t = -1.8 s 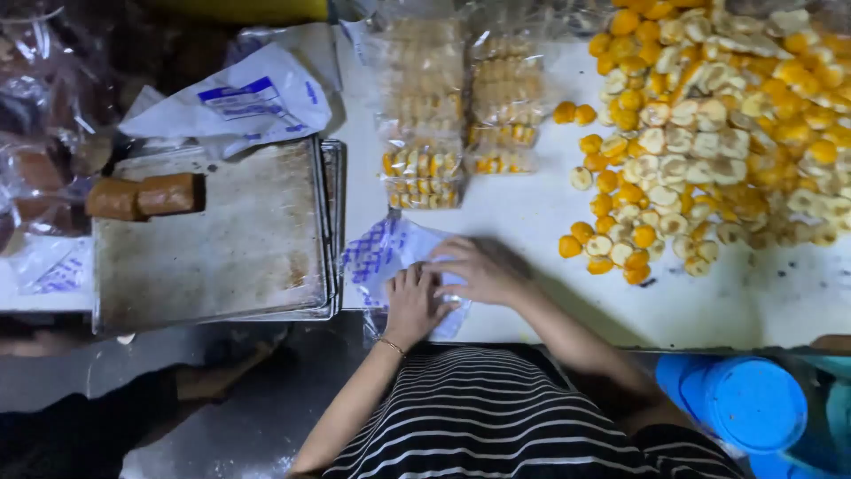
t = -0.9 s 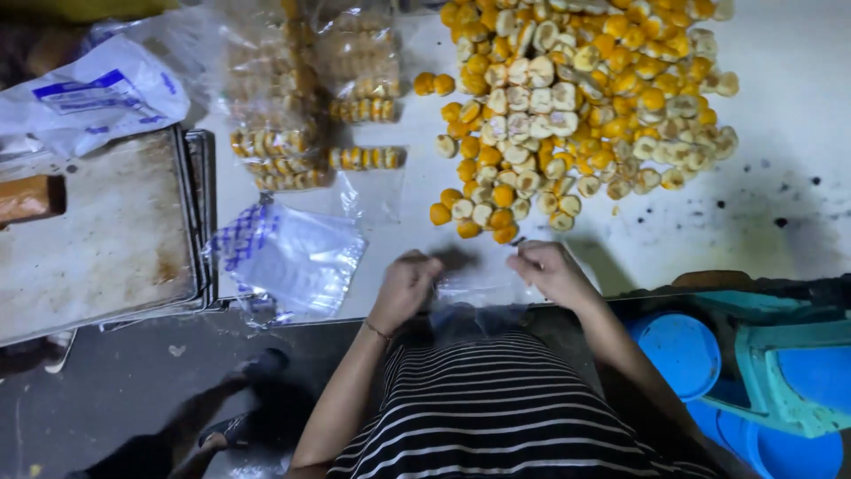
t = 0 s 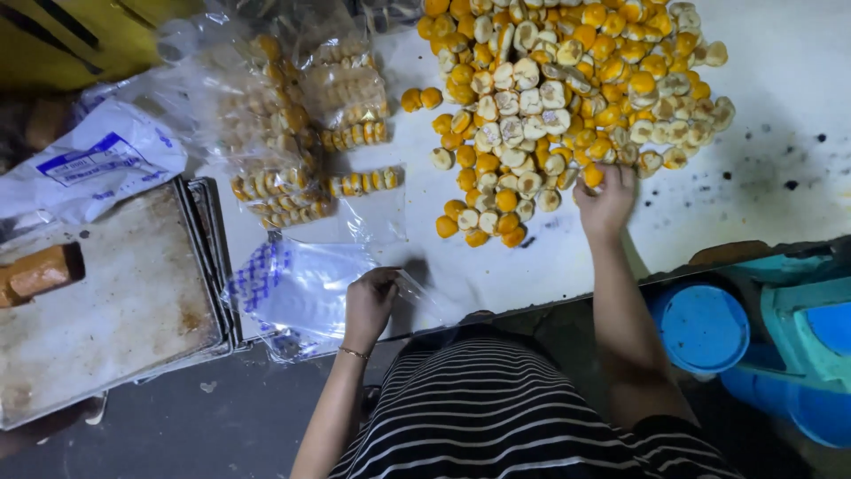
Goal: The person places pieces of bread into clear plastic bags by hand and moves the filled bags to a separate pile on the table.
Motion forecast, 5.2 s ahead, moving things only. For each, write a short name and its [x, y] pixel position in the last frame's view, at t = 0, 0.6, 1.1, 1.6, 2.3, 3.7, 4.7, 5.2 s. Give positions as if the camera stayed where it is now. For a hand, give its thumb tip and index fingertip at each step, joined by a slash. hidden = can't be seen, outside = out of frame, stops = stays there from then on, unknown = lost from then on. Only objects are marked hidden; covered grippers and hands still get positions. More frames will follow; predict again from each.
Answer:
clear plastic bag: [428, 293] [413, 286] [475, 292] [538, 277] hidden [367, 273] [359, 158] [359, 158]
clear plastic bag: hidden hidden hidden hidden hidden hidden [330, 289] [486, 296]
handful of small orange-topped breads: [593, 176] [591, 195] [578, 180] [578, 172] hidden [354, 281] [359, 155] [359, 155]
left hand: [398, 285]/[401, 279] [371, 268]/[384, 265] [444, 285]/[461, 273] [515, 280]/[513, 263] [542, 301]/[545, 265] [351, 244]/[366, 240] [350, 285]/[345, 284] [483, 273]/[483, 275]
right hand: [582, 181]/[598, 164] [574, 203]/[597, 181] [562, 189]/[591, 163] [562, 184]/[585, 147] [500, 301]/[486, 271] [350, 255]/[338, 255] [358, 302]/[339, 267] [493, 278]/[493, 267]

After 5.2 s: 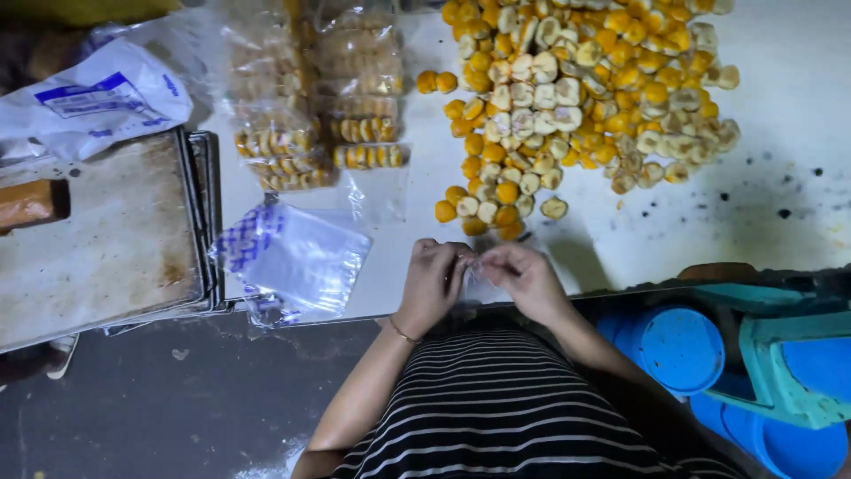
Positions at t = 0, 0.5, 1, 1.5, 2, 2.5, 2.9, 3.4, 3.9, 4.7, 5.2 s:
clear plastic bag: [471, 282] [451, 279] [412, 295] [401, 280] [436, 284] [469, 289] [473, 289] [449, 282] [414, 255] [393, 227] [447, 220]
handful of small orange-topped breads: hidden hidden [612, 216] [609, 194] [570, 190] [611, 233] [599, 204] [553, 210] [429, 258] [405, 236] [431, 218]
left hand: [470, 258]/[470, 259] [424, 274]/[431, 262] [378, 290]/[390, 279] [364, 273]/[377, 266] [409, 271]/[423, 266] [445, 282]/[458, 273] [441, 288]/[451, 273] [415, 274]/[431, 260] [405, 244]/[421, 222] [418, 200]/[426, 199] [410, 187]/[445, 179]
right hand: [480, 266]/[481, 255] [573, 166]/[589, 134] [601, 215]/[622, 202] [593, 201]/[615, 184] [548, 200]/[584, 178] [599, 237]/[627, 222] [574, 211]/[617, 190] [539, 218]/[566, 199] [437, 268]/[413, 239] [408, 244]/[414, 232] [442, 237]/[412, 178]

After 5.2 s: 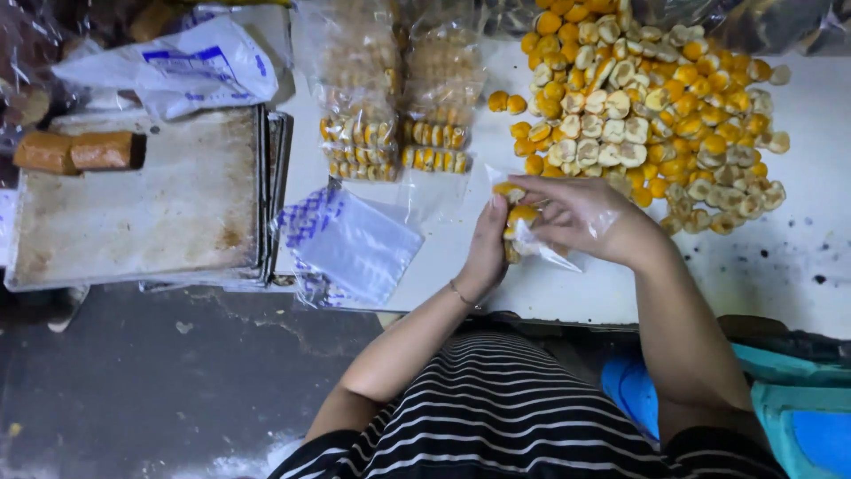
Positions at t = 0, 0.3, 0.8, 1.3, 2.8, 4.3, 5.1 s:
clear plastic bag: [532, 224] [563, 228] [565, 230] [521, 206] [562, 231] [455, 100] [444, 33]
handful of small orange-topped breads: [516, 220] [545, 234] [540, 233] [489, 201] [540, 233] [463, 108] [444, 32]
left hand: [500, 188]/[527, 187] [524, 208]/[540, 196] [519, 204]/[545, 194] [464, 174]/[496, 167] [546, 214]/[541, 191] [395, 188]/[394, 181] [375, 262]/[369, 272]
right hand: [532, 238]/[512, 178] [573, 258]/[566, 241] [549, 233]/[552, 224] [517, 211]/[509, 179] [558, 227]/[544, 216] [486, 67]/[478, 61] [496, 45]/[500, 45]

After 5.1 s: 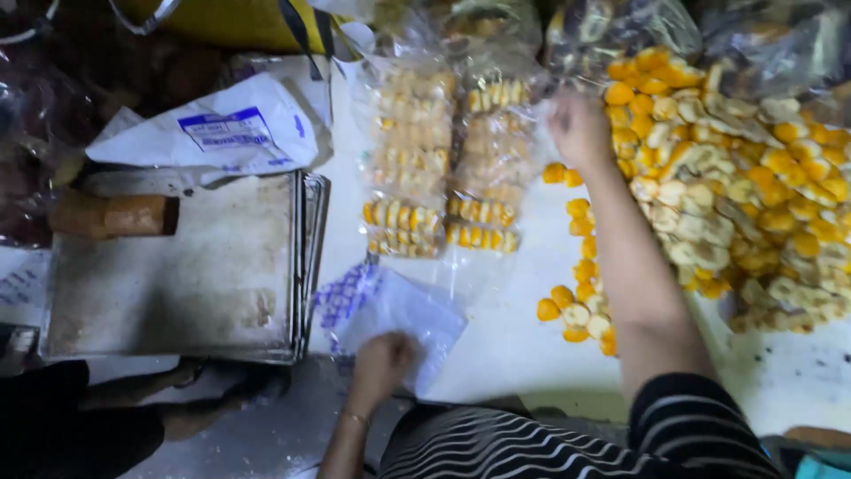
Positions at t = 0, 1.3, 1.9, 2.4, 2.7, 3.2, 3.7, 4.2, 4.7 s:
clear plastic bag: [410, 326] [571, 427] [497, 381] [522, 394] [549, 422] [564, 435] [564, 428] [535, 409] [508, 390]
handful of small orange-topped breads: hidden hidden [618, 351] [681, 362] [701, 364] [716, 351] [710, 357] [675, 312] [683, 315]
left hand: [410, 348]/[404, 358] [547, 380]/[541, 384] [464, 350]/[475, 349] [491, 372]/[507, 373] [523, 389]/[535, 391] [532, 409]/[541, 404] [528, 405]/[535, 402] [503, 386]/[512, 382] [472, 358]/[488, 358]
right hand: [553, 114]/[558, 114] [603, 363]/[612, 395] [632, 348]/[643, 330] [689, 381]/[692, 361] [700, 376]/[715, 366] [733, 363]/[734, 346] [703, 357]/[718, 353] [667, 311]/[680, 304] [659, 315]/[696, 307]

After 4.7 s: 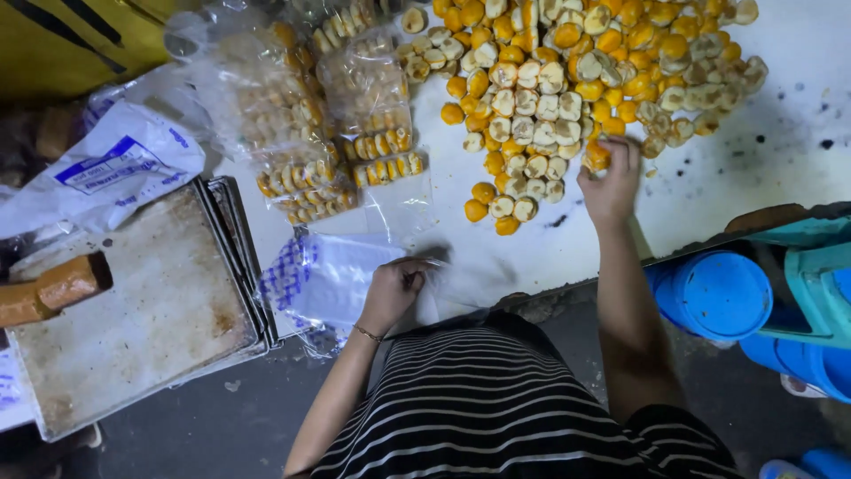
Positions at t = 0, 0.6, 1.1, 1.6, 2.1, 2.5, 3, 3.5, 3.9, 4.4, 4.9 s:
clear plastic bag: [463, 286] [499, 288] [535, 306] [535, 303] [512, 295] [485, 284] [511, 280] [544, 283] [542, 286] [502, 283] [496, 279]
handful of small orange-topped breads: [597, 156] [559, 190] [591, 192] [625, 205] [630, 220] [612, 159] [595, 187] [576, 199] [589, 197] [635, 177] [557, 206]
small round orange bread: hidden hidden hidden hidden hidden hidden hidden hidden [629, 182] [605, 164] [605, 164]
left hand: [420, 273]/[434, 267] [462, 273]/[476, 270] [495, 300]/[508, 294] [495, 300]/[501, 294] [470, 287]/[480, 283] [446, 282]/[454, 277] [473, 284]/[480, 280] [508, 288]/[519, 283] [507, 289]/[518, 283] [466, 284]/[481, 280] [461, 278]/[473, 273]
right hand: [580, 167]/[602, 142] [564, 198]/[559, 178] [593, 210]/[593, 180] [639, 204]/[643, 196] [619, 226]/[634, 210] [596, 161]/[620, 151] [581, 194]/[604, 181] [565, 207]/[576, 196] [578, 203]/[595, 189] [619, 182]/[653, 166] [541, 217]/[577, 196]

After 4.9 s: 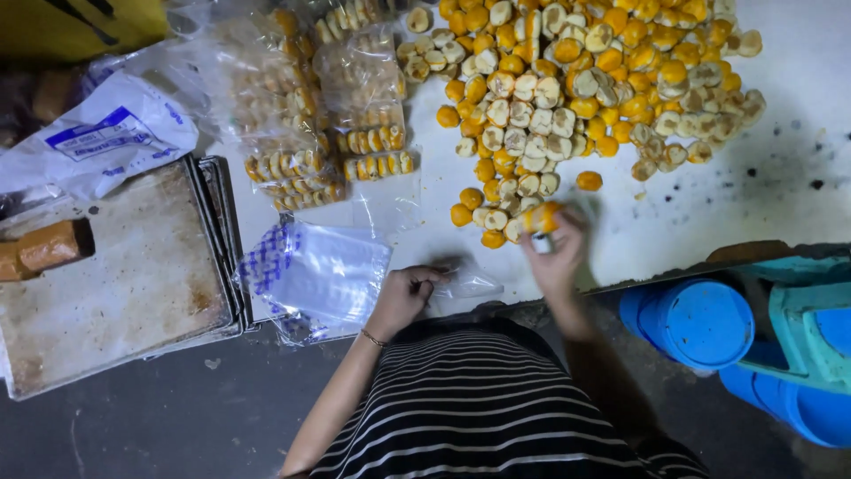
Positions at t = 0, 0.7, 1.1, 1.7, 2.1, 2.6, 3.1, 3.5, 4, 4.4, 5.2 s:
clear plastic bag: [468, 286] [565, 270] [570, 254] [503, 304] [452, 280] [367, 239] [368, 223] [352, 44] stops
clear plastic bag: hidden hidden hidden hidden hidden hidden hidden [347, 274] [387, 264] [488, 309] [476, 320]
handful of small orange-topped breads: [539, 220] [598, 188] [571, 252] [478, 316] [433, 295] [362, 257] [370, 236] [348, 41] stops
left hand: [434, 281]/[447, 278] [550, 263]/[558, 252] [572, 239]/[580, 226] [461, 287]/[469, 288] [413, 263]/[425, 265] [332, 221]/[338, 224] [340, 230]/[336, 228] [367, 302]/[360, 301] [388, 278]/[376, 277] [501, 272]/[491, 272] [439, 306]/[442, 295]
right hand: [522, 229]/[559, 212] [580, 214]/[622, 169] [583, 269]/[566, 233] [506, 315]/[487, 274] [465, 280]/[471, 263] [415, 240]/[467, 182] [396, 218]/[391, 214] [366, 30]/[356, 22] [406, 252]/[403, 249] [499, 316]/[499, 322] [592, 190]/[595, 182]

